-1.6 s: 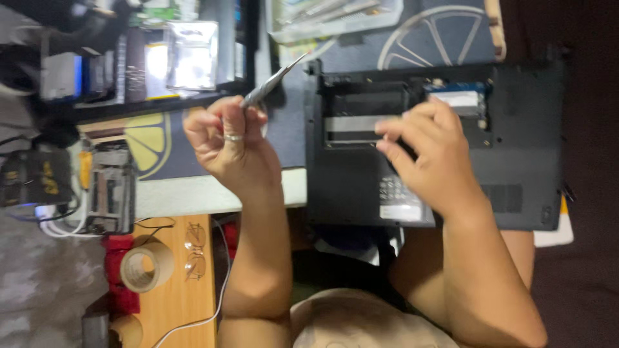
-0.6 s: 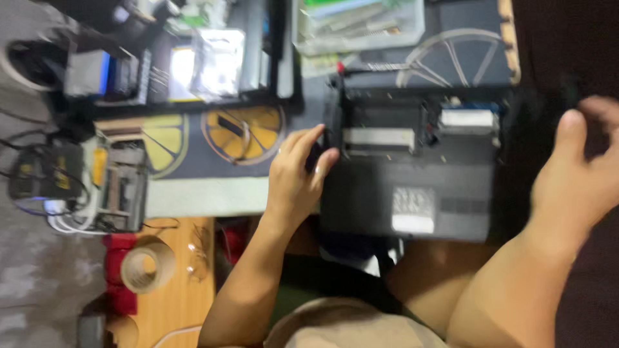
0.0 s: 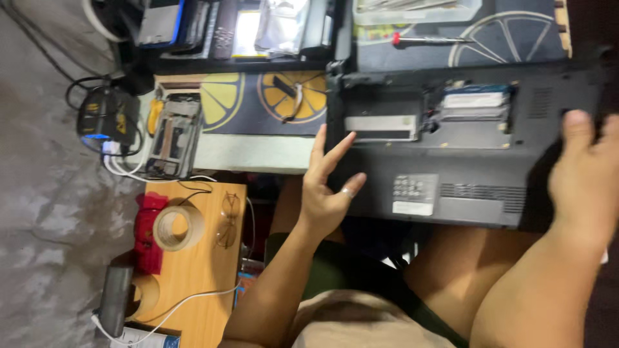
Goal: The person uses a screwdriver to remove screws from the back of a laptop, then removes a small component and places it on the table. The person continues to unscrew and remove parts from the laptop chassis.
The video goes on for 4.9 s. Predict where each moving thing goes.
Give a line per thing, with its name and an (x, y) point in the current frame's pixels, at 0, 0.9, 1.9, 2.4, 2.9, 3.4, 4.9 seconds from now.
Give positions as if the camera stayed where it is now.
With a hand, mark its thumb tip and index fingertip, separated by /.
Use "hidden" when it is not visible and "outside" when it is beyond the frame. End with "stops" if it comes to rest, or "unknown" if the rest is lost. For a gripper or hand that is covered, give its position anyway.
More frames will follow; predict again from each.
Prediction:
black laptop: (464, 147) (438, 143) (434, 147) stops
silver hard drive in caddy: (282, 25) (282, 25) (268, 109) (265, 115) (274, 116) stops
RAM module: hidden hidden (307, 39) (307, 39) (306, 42) (304, 42) (439, 107)
left hand: (363, 180)/(352, 139) (348, 165)/(342, 133) (240, 113)/(234, 105) (242, 104)/(233, 96) (298, 68)/(313, 46) (295, 56)/(302, 42) (410, 108)/(420, 93)
right hand: (579, 118)/(605, 113) (366, 163)/(382, 114) (360, 156)/(382, 107) (359, 157)/(379, 109) (357, 158)/(379, 106) (358, 158)/(379, 108) (457, 121)/(471, 107)

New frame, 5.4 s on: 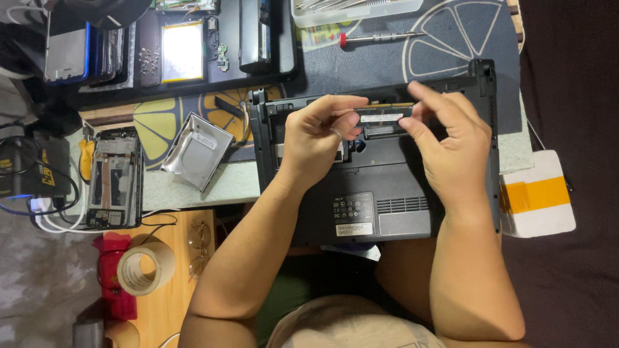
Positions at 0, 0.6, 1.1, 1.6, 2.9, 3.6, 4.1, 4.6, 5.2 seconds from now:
black laptop: (377, 162) (377, 162) (381, 158) (377, 142) (377, 146) (377, 147) (377, 149) (376, 151) (377, 159)
RAM module: (383, 116) (392, 117) (384, 107) (377, 93) (396, 116) (398, 118) (398, 123) (397, 119) (393, 120)
left hand: (357, 116)/(363, 103) (367, 133)/(369, 110) (368, 121)/(395, 105) (373, 124)/(387, 107) (391, 133)/(390, 119) (377, 130)/(390, 122) (367, 137)/(391, 127) (382, 134)/(388, 126) (384, 131)/(390, 129)
right hand: (404, 124)/(414, 93) (425, 120)/(424, 108) (469, 114)/(475, 103) (456, 115)/(464, 106) (449, 110)/(455, 103) (449, 111)/(457, 104) (449, 111)/(454, 104) (445, 113)/(451, 103) (408, 122)/(414, 119)

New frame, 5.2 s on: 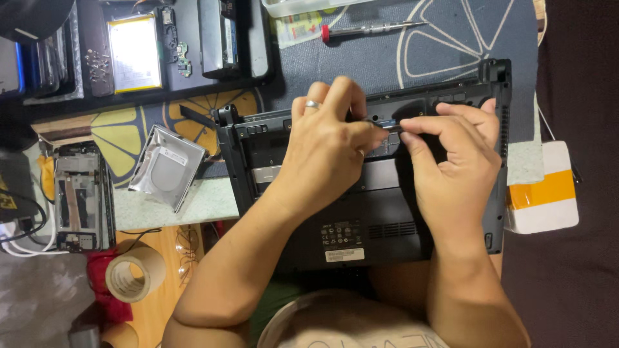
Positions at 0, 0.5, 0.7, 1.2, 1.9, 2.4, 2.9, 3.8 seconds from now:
black laptop: (366, 174) (367, 175) (368, 174) (369, 180) (372, 163) (380, 174) (386, 176) (386, 176)
RAM module: (382, 140) (371, 143) (371, 141) (382, 144) (375, 157) stops
left hand: (373, 142)/(381, 140) (358, 139)/(363, 143) (360, 139)/(371, 136) (365, 151)/(369, 150) (333, 128)/(340, 119) (352, 250)/(336, 195) (157, 48)/(144, 46) (207, 113)/(199, 118)
right hand: (402, 130)/(408, 129) (394, 131)/(403, 136) (398, 136)/(404, 127) (399, 142)/(398, 122) (451, 81)/(447, 82) (440, 94)/(438, 91) (319, 177)/(322, 130) (315, 179)/(319, 126)

